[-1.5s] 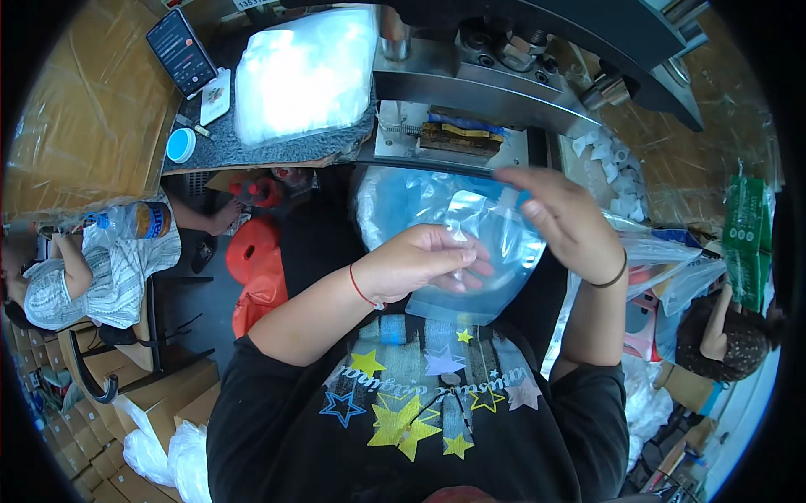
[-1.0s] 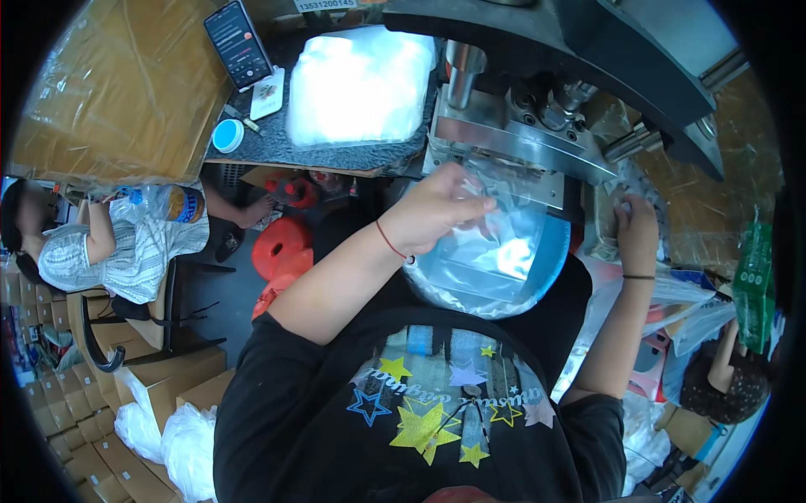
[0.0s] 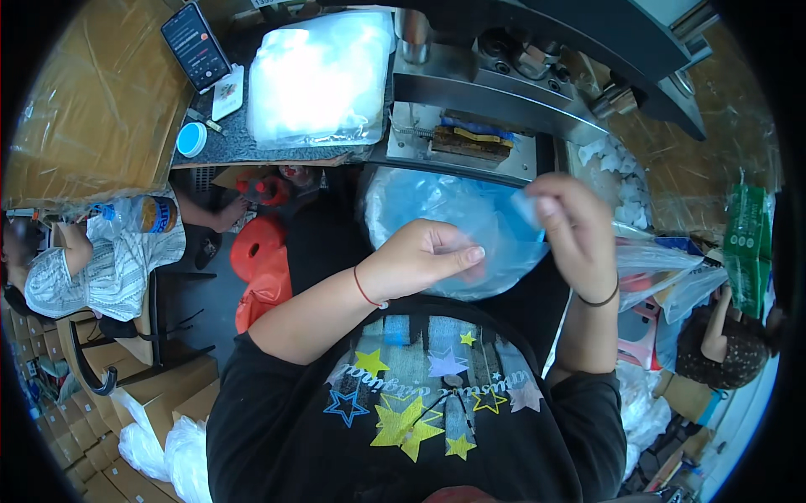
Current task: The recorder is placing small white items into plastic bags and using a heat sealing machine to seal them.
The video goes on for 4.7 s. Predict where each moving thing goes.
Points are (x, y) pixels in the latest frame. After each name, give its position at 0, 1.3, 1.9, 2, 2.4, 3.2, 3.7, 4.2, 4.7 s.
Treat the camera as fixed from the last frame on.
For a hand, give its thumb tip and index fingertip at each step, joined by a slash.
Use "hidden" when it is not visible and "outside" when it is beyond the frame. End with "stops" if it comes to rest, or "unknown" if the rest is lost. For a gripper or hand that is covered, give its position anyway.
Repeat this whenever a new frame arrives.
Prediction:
clear plastic pouch: (485, 239) (467, 193) (464, 197) hidden hidden hidden hidden hidden hidden
clear plastic pouch: hidden hidden (418, 191) (450, 209) (489, 275) (464, 194) (468, 187) hidden hidden
clear plastic pouch: hidden hidden hidden hidden hidden hidden (339, 151) (475, 232) (465, 195)
small white plastic spout: hidden hidden (498, 221) (515, 193) (525, 217) (471, 135) hidden hidden hidden
small white plastic spout: hidden hidden hidden hidden hidden hidden (603, 181) (506, 194) (476, 135)
left hand: (478, 249)/(482, 264) (463, 185)/(476, 180) (386, 200)/(390, 197) (419, 219)/(421, 217) (482, 258)/(493, 272) (460, 194)/(469, 187) (342, 164)/(350, 152) (464, 240)/(473, 247) (462, 197)/(474, 189)
right hand: (528, 207)/(523, 198) (584, 173)/(588, 159) (518, 214)/(520, 201) (491, 211)/(498, 196) (530, 207)/(533, 207) (593, 176)/(598, 155) (594, 186)/(595, 178) (510, 187)/(513, 181) (594, 176)/(594, 159)

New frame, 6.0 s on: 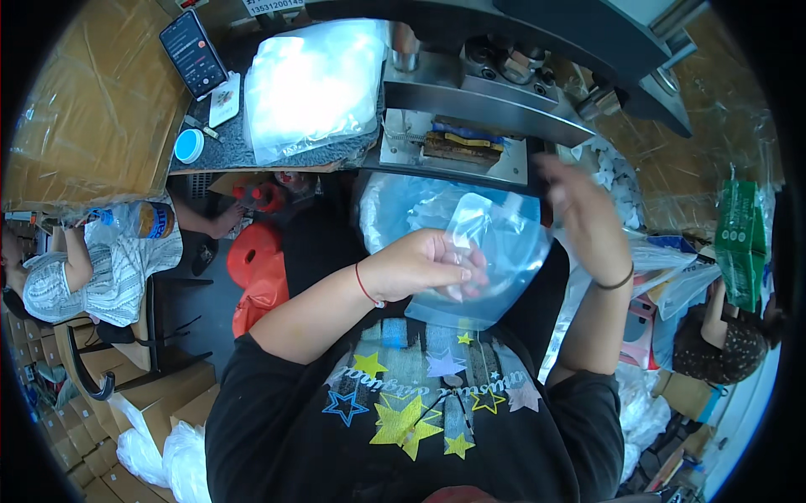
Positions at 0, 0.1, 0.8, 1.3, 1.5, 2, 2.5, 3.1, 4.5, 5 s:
clear plastic pouch: (481, 262) (473, 220) (458, 222) hidden hidden hidden hidden hidden hidden hidden
clear plastic pouch: hidden hidden (367, 174) (480, 265) (478, 250) (460, 218) hidden hidden hidden hidden
clear plastic pouch: hidden hidden hidden hidden hidden hidden (438, 199) (490, 262) (461, 215) hidden
clear plastic pouch: hidden hidden hidden hidden hidden hidden hidden hidden (351, 153) (470, 235)
small white plastic spout: (510, 210) (482, 154) hidden hidden hidden hidden hidden hidden hidden hidden
small white plastic spout: hidden (593, 175) (518, 211) (510, 216) (495, 190) hidden hidden hidden hidden hidden
small white plastic spout: hidden hidden hidden hidden hidden hidden (519, 194) (520, 210) hidden hidden
small white plastic spout: hidden hidden hidden hidden hidden hidden hidden hidden (594, 178) (496, 204)
left hand: (471, 265)/(482, 264) (462, 224)/(472, 217) (357, 187)/(361, 179) (469, 261)/(479, 265) (470, 258)/(482, 254) (361, 136)/(340, 98) (415, 215)/(416, 211) (485, 262)/(492, 263) (340, 171)/(344, 161) (455, 242)/(463, 251)
right hand: (556, 202)/(546, 184) (593, 182)/(592, 161) (530, 211)/(529, 202) (515, 206)/(512, 200) (575, 175)/(574, 156) (601, 181)/(602, 163) (512, 205)/(516, 188) (519, 212)/(521, 204) (592, 185)/(597, 168) (502, 196)/(502, 194)

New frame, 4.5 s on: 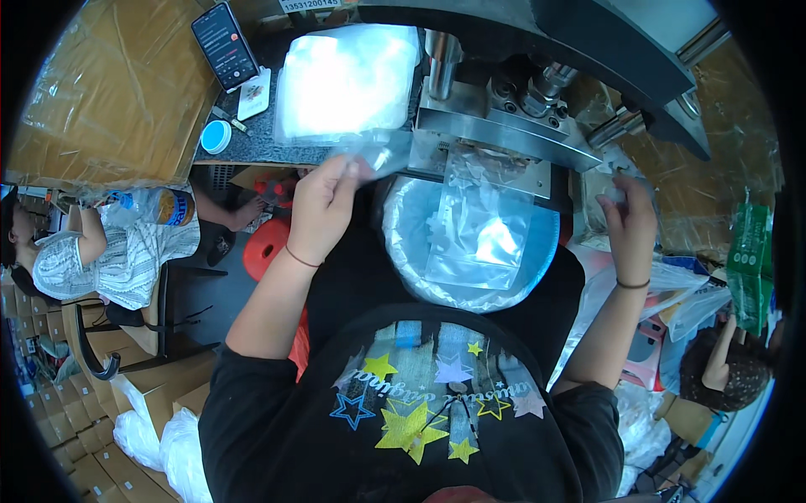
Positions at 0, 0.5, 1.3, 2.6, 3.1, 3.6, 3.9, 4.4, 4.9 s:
clear plastic pouch: (375, 156) (489, 243) (476, 209) hidden hidden hidden hidden hidden hidden
clear plastic pouch: hidden hidden hidden (500, 276) (460, 339) (454, 265) (472, 247) (510, 282) (484, 223)
small white plastic spout: (613, 194) (517, 215) hidden hidden hidden hidden hidden hidden hidden
small white plastic spout: hidden hidden hidden hidden hidden hidden (548, 238) (542, 250) (495, 152)
left hand: (364, 173)/(369, 164) (474, 250)/(482, 259) (395, 144)/(377, 108) (496, 270)/(507, 269) (434, 336)/(445, 327) (441, 273)/(445, 281) (453, 262)/(454, 260) (496, 285)/(503, 292) (476, 224)/(489, 214)
right hand: (611, 200)/(616, 183) (523, 207)/(523, 205) (619, 199)/(621, 182) (553, 226)/(544, 212) (483, 237)/(480, 226) (443, 272)/(437, 270) (543, 242)/(539, 237) (552, 246)/(548, 239) (617, 206)/(620, 191)

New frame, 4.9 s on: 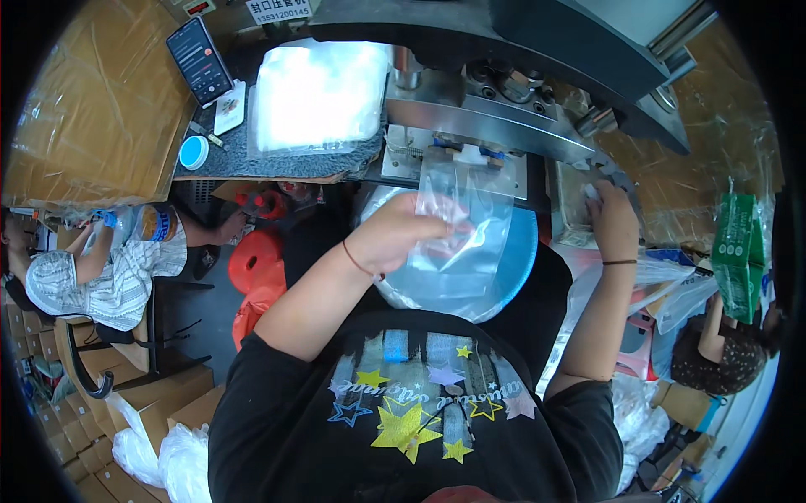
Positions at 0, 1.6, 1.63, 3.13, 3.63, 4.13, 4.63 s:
clear plastic pouch: hidden hidden hidden (478, 259) (452, 231) (452, 231) hidden
clear plastic pouch: hidden hidden hidden hidden hidden (417, 209) (483, 274)
small white plastic spout: (591, 192) (475, 162) (471, 156) hidden hidden hidden hidden
left hand: (453, 229)/(466, 217) (453, 222)/(462, 216) (452, 214)/(461, 207) (466, 280)/(475, 280) (363, 134)/(328, 101) (387, 217)/(391, 211) (469, 288)/(481, 287)
right hand: (597, 202)/(599, 187) (581, 186)/(582, 169) (581, 187)/(582, 171) (579, 175)/(584, 162) (579, 182)/(581, 167) (500, 228)/(502, 212) (531, 215)/(524, 210)

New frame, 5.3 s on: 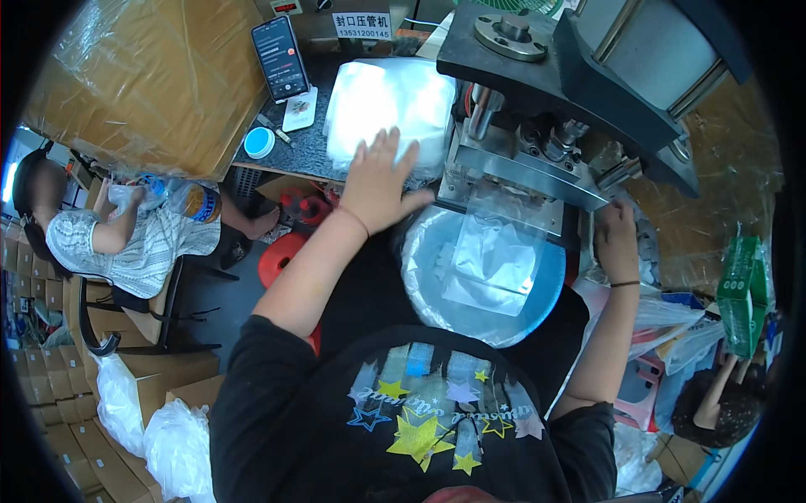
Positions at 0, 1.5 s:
left hand: (417, 184)/(414, 143) (511, 307)/(514, 313)
right hand: (607, 219)/(613, 201) (561, 259)/(555, 256)

